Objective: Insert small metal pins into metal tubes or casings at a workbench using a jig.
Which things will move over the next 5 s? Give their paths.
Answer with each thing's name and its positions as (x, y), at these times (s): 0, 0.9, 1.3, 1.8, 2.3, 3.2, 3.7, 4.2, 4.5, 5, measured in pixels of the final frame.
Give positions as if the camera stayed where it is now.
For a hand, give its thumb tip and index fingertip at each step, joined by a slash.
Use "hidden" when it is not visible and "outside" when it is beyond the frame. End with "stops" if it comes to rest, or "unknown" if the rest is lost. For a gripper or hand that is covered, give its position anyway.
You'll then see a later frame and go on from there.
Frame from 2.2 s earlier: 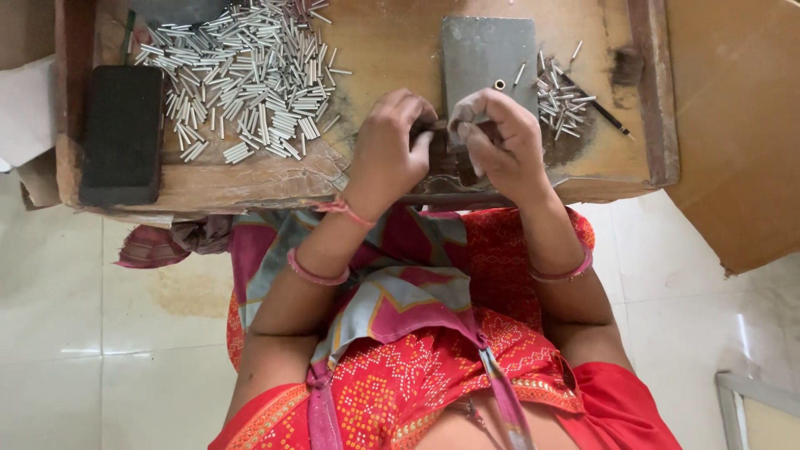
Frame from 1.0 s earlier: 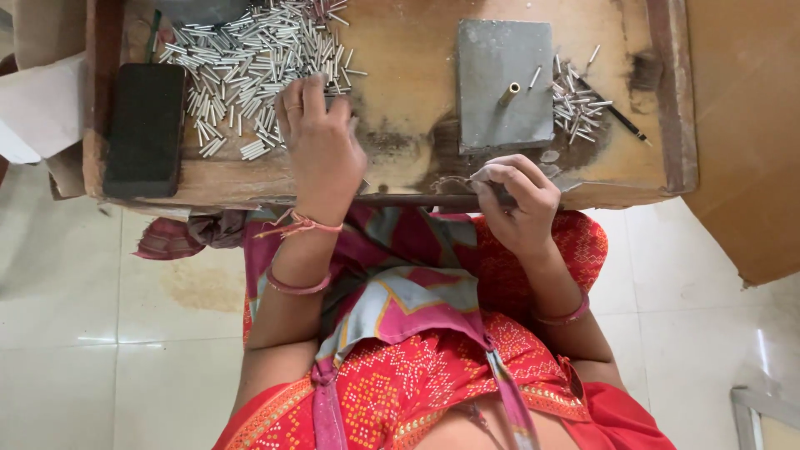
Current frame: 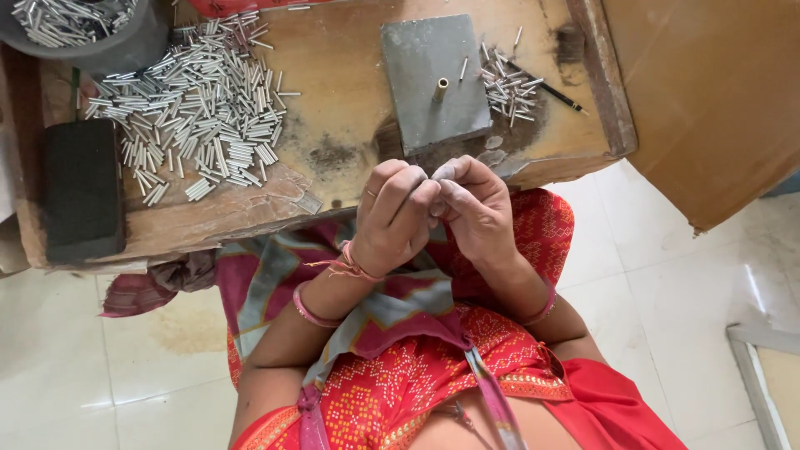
small silver metal tube: hidden (445, 190) (443, 193) (444, 194) (448, 199) (448, 196) (460, 203) (459, 207) (451, 205) (325, 161)
left hand: (429, 199)/(434, 180) (438, 194)/(429, 191) (439, 197)/(430, 193) (438, 199)/(429, 193) (443, 204)/(432, 198) (441, 197)/(432, 192) (451, 201)/(443, 202) (457, 212)/(446, 210) (450, 212)/(438, 208) (331, 169)/(314, 171)
right hand: (451, 182)/(446, 179) (467, 191)/(463, 183) (460, 195)/(456, 190) (463, 198)/(464, 193) (467, 200)/(464, 192) (461, 202)/(465, 180) (467, 203)/(470, 193) (468, 208)/(471, 201) (459, 206)/(461, 194) (408, 178)/(411, 173)

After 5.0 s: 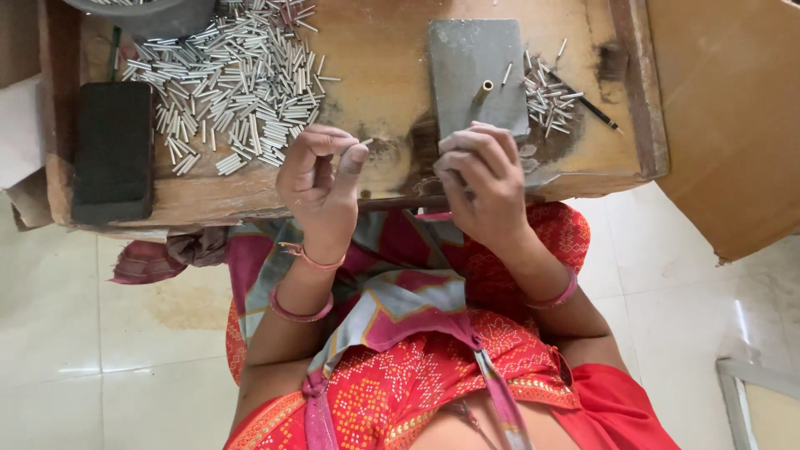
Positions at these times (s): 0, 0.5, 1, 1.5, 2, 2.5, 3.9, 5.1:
small silver metal tube: (365, 143) (423, 179) (446, 198) (456, 208) (454, 184) (485, 149) (573, 115) (573, 115)
left hand: (368, 152)/(353, 152) (415, 177)/(405, 177) (439, 191)/(433, 198) (457, 207)/(439, 210) (456, 194)/(445, 196) (455, 203)/(439, 152) (403, 149)/(406, 127) (447, 190)/(438, 188)
right hand: (443, 169)/(448, 164) (432, 189)/(437, 170) (452, 196)/(458, 193) (465, 206)/(470, 201) (460, 201)/(463, 191) (499, 147)/(506, 145) (426, 144)/(423, 130) (447, 202)/(456, 184)

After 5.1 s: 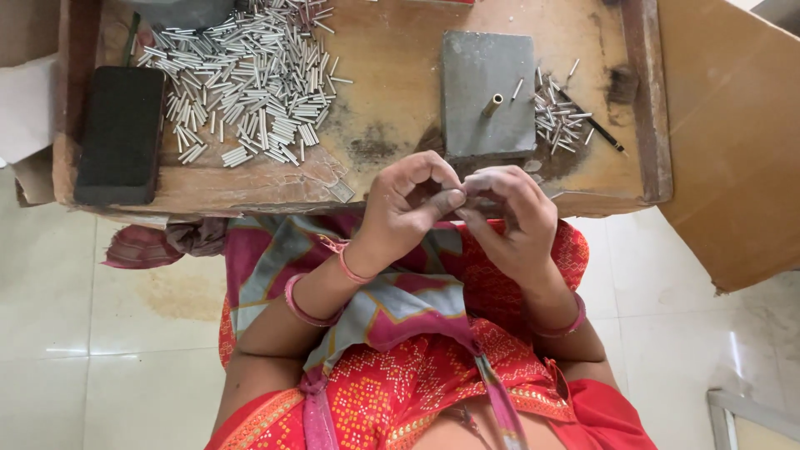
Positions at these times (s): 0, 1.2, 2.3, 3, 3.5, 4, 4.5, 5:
small silver metal tube: hidden (452, 158) hidden (488, 213) (485, 212) (492, 215) (496, 218) (500, 219)
left hand: (460, 196)/(452, 193) (429, 166)/(443, 151) (474, 225)/(482, 208) (481, 218)/(474, 214) (479, 218)/(471, 212) (482, 220)/(474, 214) (486, 220)/(479, 216) (489, 223)/(480, 221)
right hand: (459, 208)/(470, 190) (483, 179)/(487, 174) (494, 222)/(488, 208) (508, 215)/(504, 210) (494, 217)/(497, 212) (497, 224)/(509, 199) (502, 219)/(507, 209) (503, 222)/(514, 216)

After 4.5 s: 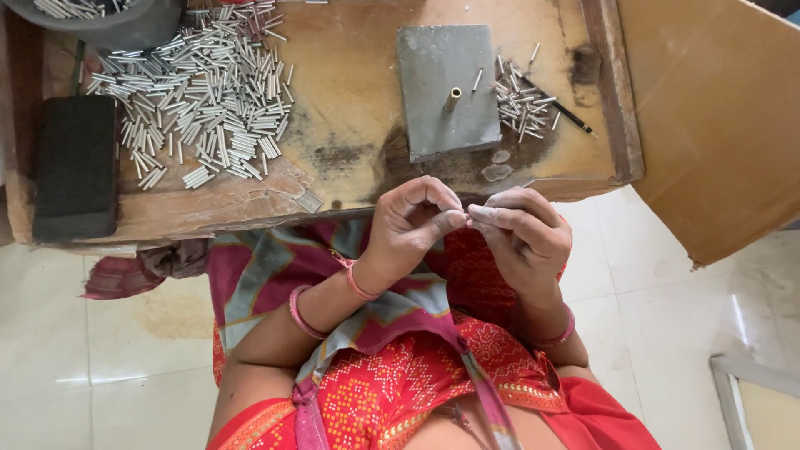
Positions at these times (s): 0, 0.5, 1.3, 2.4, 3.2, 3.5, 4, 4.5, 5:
small silver metal tube: (468, 217) (471, 219) (472, 231) (457, 220) hidden hidden (555, 85) stops
left hand: (461, 220)/(453, 216) (464, 223)/(454, 221) (469, 233)/(458, 232) (455, 224)/(445, 226) (417, 196)/(408, 129) (403, 156)/(397, 119) (376, 97)/(398, 92) (386, 153)/(387, 130) (390, 158)/(388, 146)
right hand: (476, 217)/(479, 208) (477, 220)/(486, 214) (475, 228)/(482, 230) (462, 233)/(465, 220) (571, 89)/(582, 76) (532, 114)/(546, 96) (399, 141)/(393, 130) (404, 146)/(403, 135) (409, 149)/(409, 138)

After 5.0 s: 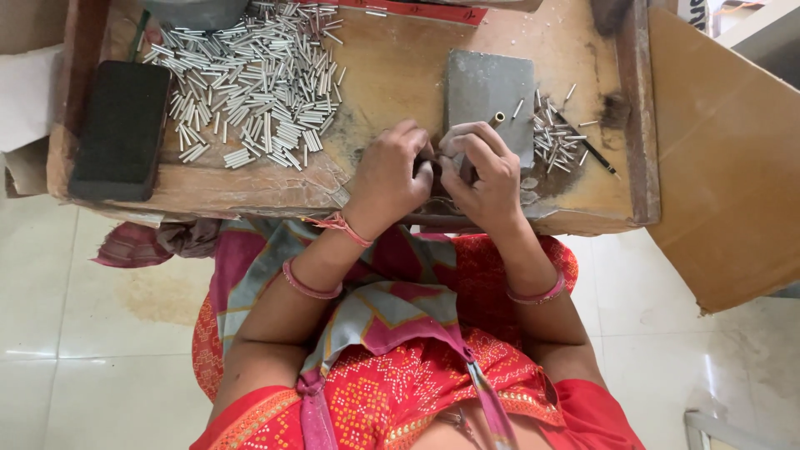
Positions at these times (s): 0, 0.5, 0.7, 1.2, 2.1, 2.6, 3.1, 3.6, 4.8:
left hand: (425, 167)/(425, 155) (424, 162)/(427, 152) (422, 162)/(425, 151) (421, 166)/(425, 151) (422, 160)/(430, 139) (477, 248)/(510, 209) (485, 227)/(479, 223) (403, 147)/(405, 133) (460, 195)/(472, 186)
right hand: (448, 161)/(451, 150) (454, 160)/(461, 152) (449, 161)/(459, 153) (444, 167)/(449, 159) (459, 192)/(467, 189) (497, 227)/(492, 222) (485, 234)/(500, 213) (494, 204)/(500, 202) (493, 202)/(496, 199)

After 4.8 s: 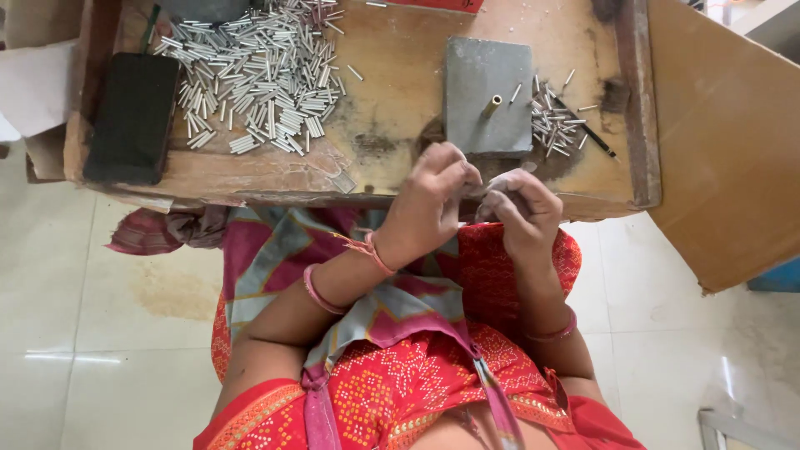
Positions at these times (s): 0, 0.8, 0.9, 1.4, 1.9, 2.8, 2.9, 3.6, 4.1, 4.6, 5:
left hand: (458, 185)/(470, 175) (488, 222)/(501, 210) (488, 226)/(501, 210) (493, 235)/(505, 215) (498, 236)/(510, 220) (493, 239)/(505, 225) (493, 240)/(504, 225) (488, 244)/(502, 228) (494, 242)/(505, 223) (495, 232)/(492, 223) (495, 233)/(488, 226)
right hand: (494, 192)/(497, 190) (506, 214)/(499, 212) (506, 217)/(500, 214) (509, 227)/(502, 224) (511, 231)/(504, 226) (504, 242)/(501, 236) (503, 243)/(500, 237) (499, 250)/(493, 246) (502, 240)/(500, 230) (518, 235)/(521, 230) (515, 235)/(516, 230)

